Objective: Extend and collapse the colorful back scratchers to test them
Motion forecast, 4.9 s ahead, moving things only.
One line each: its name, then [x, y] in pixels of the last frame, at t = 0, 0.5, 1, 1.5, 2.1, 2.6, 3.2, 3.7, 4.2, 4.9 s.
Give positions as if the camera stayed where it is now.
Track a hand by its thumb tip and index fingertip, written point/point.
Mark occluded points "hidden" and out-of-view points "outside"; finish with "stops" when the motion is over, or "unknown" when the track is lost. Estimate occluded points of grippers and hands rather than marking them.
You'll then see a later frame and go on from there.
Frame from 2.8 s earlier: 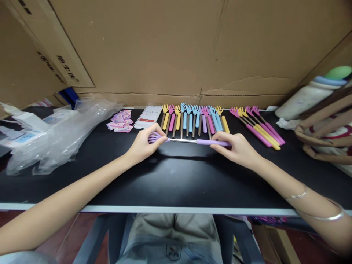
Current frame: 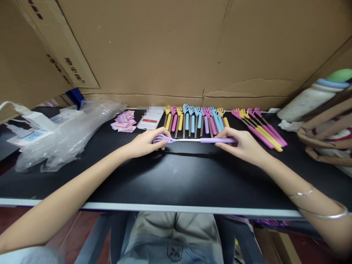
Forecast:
purple telescopic back scratcher: [194, 140] [194, 137] [194, 138] [193, 141] [188, 147] [185, 150] stops
left hand: [169, 142]/[169, 141] [164, 141]/[168, 132] [164, 143]/[167, 134] [163, 145]/[166, 137] [156, 152]/[160, 145] [154, 155]/[157, 146] stops
right hand: [216, 144]/[218, 142] [217, 143]/[217, 140] [216, 144]/[217, 141] [215, 147]/[216, 144] [213, 153]/[211, 149] stops

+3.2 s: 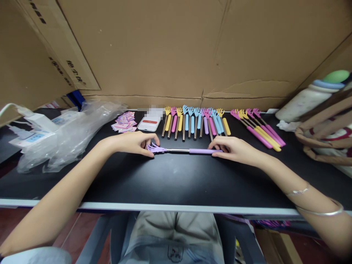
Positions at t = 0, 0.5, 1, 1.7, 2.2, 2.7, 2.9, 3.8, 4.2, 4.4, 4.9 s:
purple telescopic back scratcher: [185, 150] [185, 150] [186, 150] [186, 150] [186, 150] [187, 151] [188, 151] [188, 149] [199, 137] [200, 133] [201, 133]
left hand: [155, 156]/[156, 146] [156, 156]/[156, 146] [156, 155]/[156, 146] [156, 154]/[156, 146] [157, 155]/[157, 146] [164, 150]/[161, 144] [169, 152]/[169, 145] [172, 149]/[172, 144] [151, 135]/[148, 135] [131, 130]/[129, 131] [126, 132]/[124, 134]
right hand: [213, 154]/[212, 151] [213, 154]/[213, 151] [213, 155]/[213, 151] [213, 154]/[212, 151] [213, 154]/[213, 152] [215, 155]/[212, 151] [210, 154]/[206, 149] [191, 150]/[190, 148] [244, 141]/[241, 139] [262, 138]/[259, 136] [269, 136]/[267, 133]

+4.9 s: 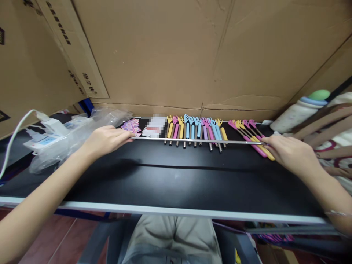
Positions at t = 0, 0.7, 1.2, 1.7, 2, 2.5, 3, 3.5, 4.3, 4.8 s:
purple telescopic back scratcher: [200, 141] [193, 151] [195, 156] [202, 144] [204, 145] [202, 146] [200, 158] [200, 151] [199, 142] [197, 140]
left hand: [133, 139]/[129, 140] [163, 151]/[155, 154] [173, 152]/[164, 155] [122, 137]/[113, 138] [120, 138]/[113, 139] [142, 143]/[138, 143] [182, 154]/[174, 157] [160, 147]/[153, 147] [114, 135]/[107, 134] [104, 132]/[103, 130]
right hand: [262, 146]/[261, 143] [210, 154]/[211, 156] [206, 156]/[209, 158] [280, 150]/[281, 149] [283, 154]/[286, 151] [256, 151]/[256, 150] [206, 157]/[210, 161] [223, 153]/[228, 155] [277, 150]/[279, 149] [285, 150]/[288, 151]

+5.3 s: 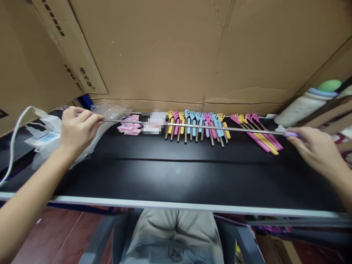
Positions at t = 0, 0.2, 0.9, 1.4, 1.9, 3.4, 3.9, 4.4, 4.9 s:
purple telescopic back scratcher: [197, 126] [197, 125] [198, 145] [195, 147] [195, 134] [203, 138] [202, 136] [199, 135] [196, 138]
left hand: [103, 120]/[101, 120] [104, 121]/[103, 121] [161, 142]/[155, 148] [176, 144]/[169, 148] [128, 129]/[120, 131] [113, 131]/[111, 131] [113, 130]/[110, 131] stops
right hand: [286, 137]/[287, 136] [290, 135]/[289, 135] [230, 148]/[237, 152] [208, 149]/[215, 151] [257, 137]/[265, 138] unknown

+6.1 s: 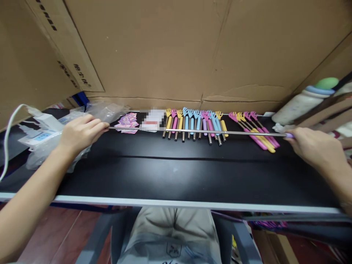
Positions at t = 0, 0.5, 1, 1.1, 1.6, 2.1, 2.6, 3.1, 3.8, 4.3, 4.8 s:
purple telescopic back scratcher: [198, 131] [198, 134] [202, 137] [201, 136] [199, 133] [197, 132] [193, 123] [189, 135] [192, 138] [194, 141] [203, 135]
left hand: [107, 127]/[106, 128] [114, 131]/[112, 131] [120, 134]/[119, 132] [120, 134]/[119, 132] [112, 128]/[110, 125] [115, 127]/[108, 126] [105, 118]/[98, 122] [101, 125]/[96, 128] [159, 135]/[149, 137] [180, 142]/[171, 143] [129, 132]/[120, 131]
right hand: [286, 136]/[288, 135] [278, 138]/[280, 137] [286, 140]/[289, 140] [286, 140]/[288, 141] [282, 140]/[281, 139] [282, 138]/[283, 138] [287, 129]/[287, 131] [279, 145]/[280, 146] [219, 139]/[225, 142] [201, 143]/[207, 146] [278, 136]/[285, 140]

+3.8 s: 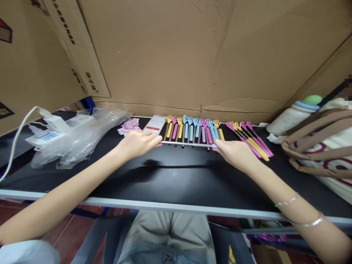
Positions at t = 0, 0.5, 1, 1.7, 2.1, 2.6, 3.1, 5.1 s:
purple telescopic back scratcher: [190, 144] [192, 147] [201, 142] [197, 143] [197, 139] [193, 153] [199, 157] [200, 146]
left hand: [160, 141]/[151, 142] [180, 147]/[171, 148] [133, 136]/[124, 135] [115, 135]/[113, 132] [119, 130]/[114, 132] [172, 151]/[165, 153] [184, 155]/[176, 155] [110, 134]/[108, 134]
right hand: [216, 146]/[221, 150] [199, 149]/[205, 152] [269, 146]/[277, 150] [279, 153]/[283, 152] [276, 150]/[278, 152] [209, 154]/[213, 158] [201, 158]/[203, 159] [286, 153]/[286, 153]

